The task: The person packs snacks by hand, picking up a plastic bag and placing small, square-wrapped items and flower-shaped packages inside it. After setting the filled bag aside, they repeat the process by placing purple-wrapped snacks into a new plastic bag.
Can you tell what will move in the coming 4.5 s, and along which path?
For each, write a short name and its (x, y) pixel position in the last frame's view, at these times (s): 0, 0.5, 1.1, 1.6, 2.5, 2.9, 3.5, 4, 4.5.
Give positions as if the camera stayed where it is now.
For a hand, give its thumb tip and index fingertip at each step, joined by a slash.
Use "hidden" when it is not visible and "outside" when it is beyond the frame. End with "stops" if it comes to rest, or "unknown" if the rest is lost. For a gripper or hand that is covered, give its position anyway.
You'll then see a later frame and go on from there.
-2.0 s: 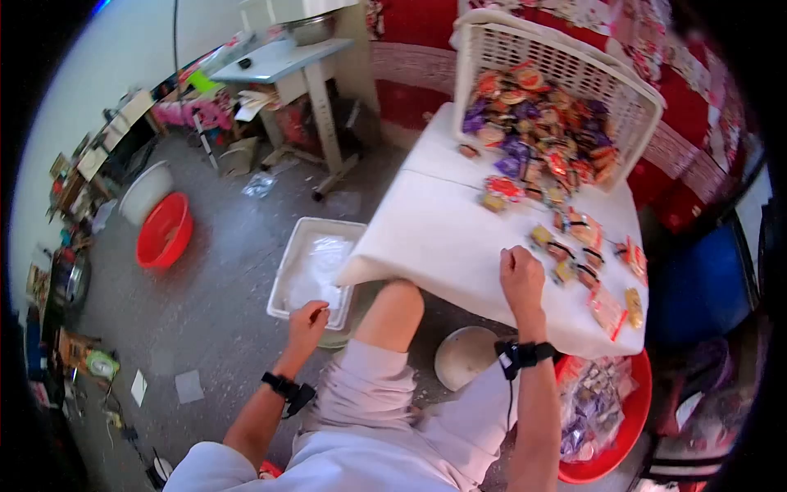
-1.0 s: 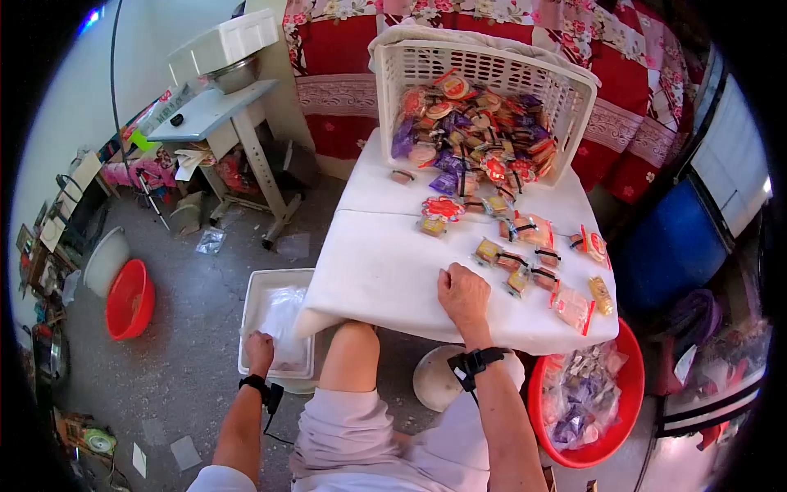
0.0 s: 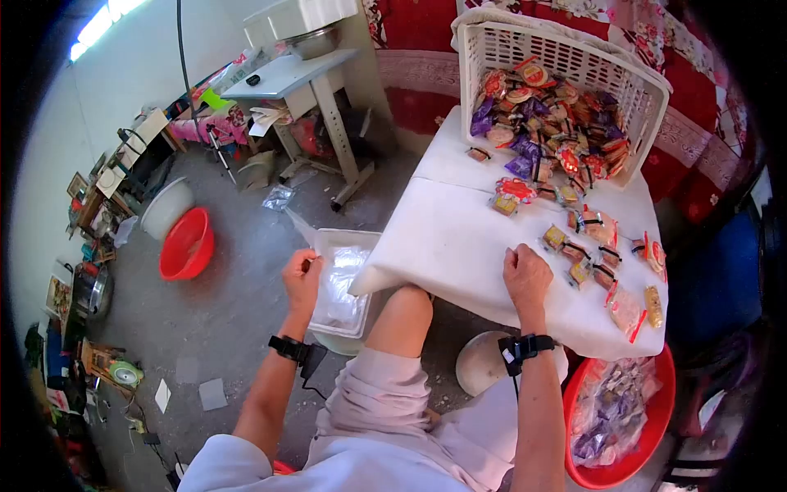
clear plastic bag: (303, 229) (461, 252) (464, 242) (464, 240) (460, 239) (458, 240) (458, 239) (465, 241) (469, 246)
left hand: (318, 259)/(315, 256) (414, 250)/(418, 248) (478, 273)/(471, 269) (477, 268)/(470, 264) (472, 260)/(470, 263) (478, 264)/(472, 264) (460, 250)/(460, 256) (471, 279)/(479, 267) (448, 263)/(444, 245)
right hand: (510, 250)/(519, 257) (511, 250)/(518, 257) (511, 250)/(518, 258) (516, 250)/(521, 258) (486, 255)/(484, 261) (487, 259)/(483, 263) (492, 260)/(489, 264) (500, 256)/(503, 253) (501, 254)/(494, 259)

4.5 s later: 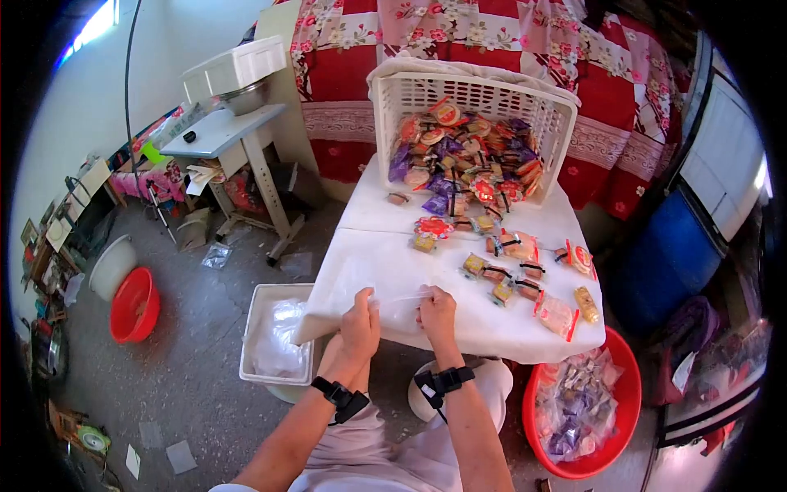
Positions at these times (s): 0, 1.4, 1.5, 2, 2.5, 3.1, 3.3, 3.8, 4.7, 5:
clear plastic bag: (393, 285) (390, 288) (390, 288) (387, 280) (387, 271) (389, 270) (394, 284) (393, 286) (376, 273) (382, 268)
yellow square wrapped snack: (473, 264) (461, 279) (448, 294) (408, 296) (392, 269) hidden hidden hidden (386, 245) (384, 243)
yellow square wrapped snack: (502, 292) (502, 292) (502, 292) (502, 292) (502, 292) (502, 292) (502, 292) (484, 299) (401, 304) (384, 288)
right hand: (424, 288)/(419, 294) (463, 282)/(476, 279) (451, 291)/(457, 297) (415, 295)/(417, 288) (392, 307)/(393, 297) (395, 309)/(391, 297) (461, 306)/(463, 296) (479, 305)/(499, 292) (400, 306)/(408, 295) (386, 296)/(389, 285)

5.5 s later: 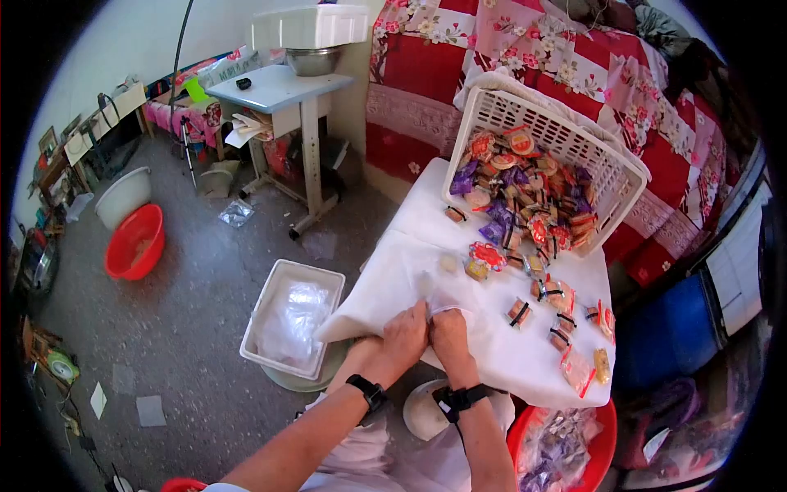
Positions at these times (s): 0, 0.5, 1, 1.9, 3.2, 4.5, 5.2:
clear plastic bag: (435, 285) (438, 278) (441, 301) (433, 289) (434, 286) (434, 283) (432, 277)
yellow square wrapped snack: (424, 283) (421, 262) (422, 265) (419, 265) stops
brown square snack with black stripe: (520, 314) (520, 314) (523, 311) (453, 322) (446, 284) (444, 284) hidden
yellow square wrapped snack: (476, 271) (476, 271) (476, 271) (476, 271) (476, 271) (447, 323) (442, 281)
right hand: (434, 316)/(434, 315) (433, 279)/(439, 269) (515, 311)/(525, 305) (457, 314)/(444, 318) (450, 309)/(453, 315) (441, 321)/(455, 314) (436, 307)/(436, 304)

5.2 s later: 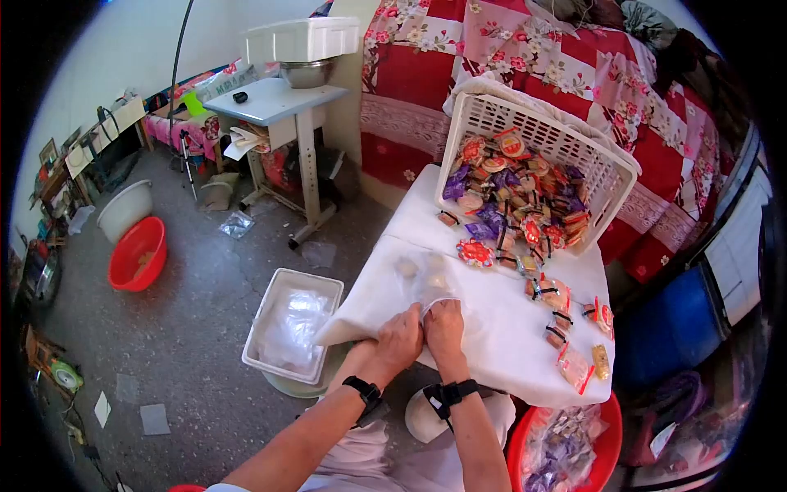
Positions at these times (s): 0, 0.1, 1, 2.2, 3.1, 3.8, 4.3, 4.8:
clear plastic bag: (425, 279) (427, 279) (435, 298) (439, 312) (527, 403) (585, 470) (600, 458) hidden
left hand: (418, 321)/(416, 301) (417, 321)/(416, 301) (421, 326)/(424, 310) (419, 335)/(421, 328) (436, 315)/(435, 288) (441, 323)/(442, 294) stops
right hand: (430, 309)/(430, 306) (432, 307)/(432, 304) (483, 328)/(484, 326) (485, 316)/(487, 323) (526, 402)/(509, 376) (587, 483)/(582, 471) (545, 415)/(533, 414) (482, 319)/(486, 326)

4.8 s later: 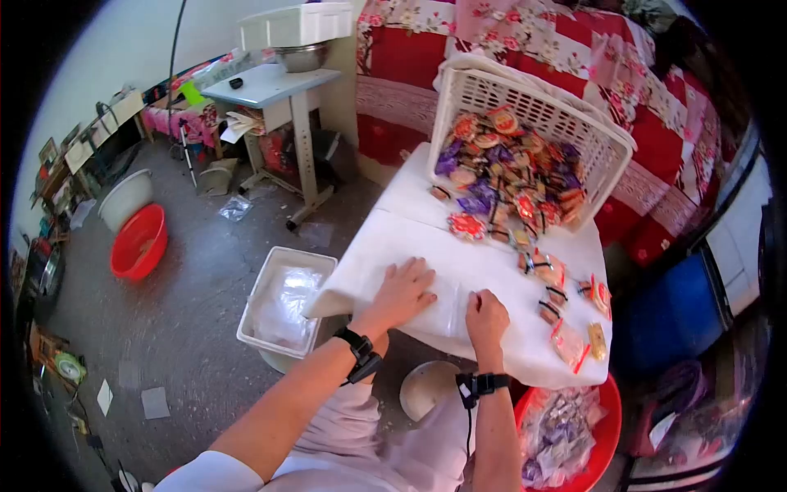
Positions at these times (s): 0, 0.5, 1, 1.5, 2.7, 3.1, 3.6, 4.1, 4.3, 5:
clear plastic bag: (424, 301) (423, 293) (424, 270) (421, 269) (432, 284) (428, 271) (429, 265) (434, 270) (433, 272) (425, 266)
square snack with black stripe: (541, 264) (541, 264) (541, 264) (541, 264) (541, 264) (541, 264) (541, 264) (534, 259) (525, 278) (443, 301)
left hand: (431, 294)/(430, 269) (434, 294)/(443, 279) (456, 305)/(449, 295) (454, 299)/(448, 297) (436, 314)/(432, 305) (416, 290)/(424, 283) (422, 291)/(419, 289) stops
right hand: (472, 291)/(476, 299) (460, 288)/(459, 293) (459, 279)/(463, 295) (460, 279)/(464, 296) (471, 282)/(467, 290) (465, 284)/(465, 289) (470, 294)/(469, 287) (531, 274)/(530, 263) (516, 280)/(521, 275) (450, 290)/(453, 295)

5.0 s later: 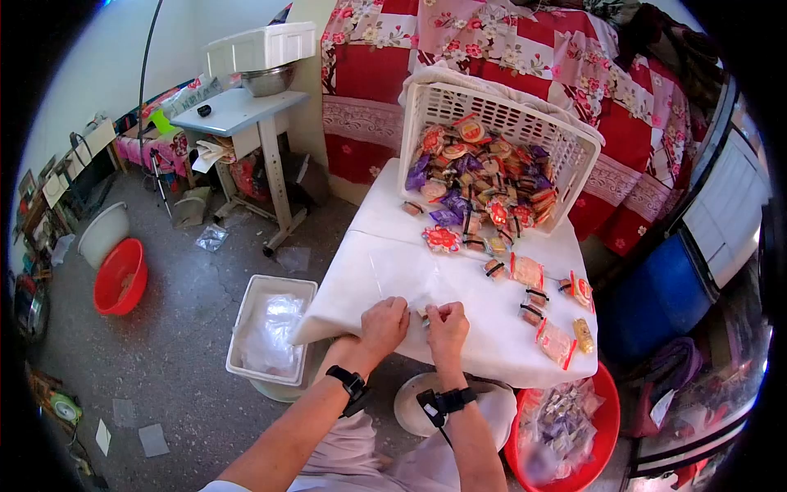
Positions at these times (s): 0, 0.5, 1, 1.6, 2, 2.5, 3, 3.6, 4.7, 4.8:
square snack with black stripe: (425, 316) (425, 299) (420, 289) (417, 260) (416, 260) (413, 262) (412, 264) (404, 260) stops
brown square snack with black stripe: (494, 268) (494, 268) (494, 268) (494, 268) (492, 271) (494, 290) (435, 312) (405, 295) (382, 269) (382, 270)
right hand: (431, 304)/(434, 309) (419, 327)/(419, 309) (416, 331)/(416, 319) (407, 301)/(409, 290) (489, 273)/(494, 266) (490, 284)/(498, 286) (445, 307)/(444, 313) (416, 307)/(418, 310) (466, 324)/(462, 314) (509, 323)/(509, 312)

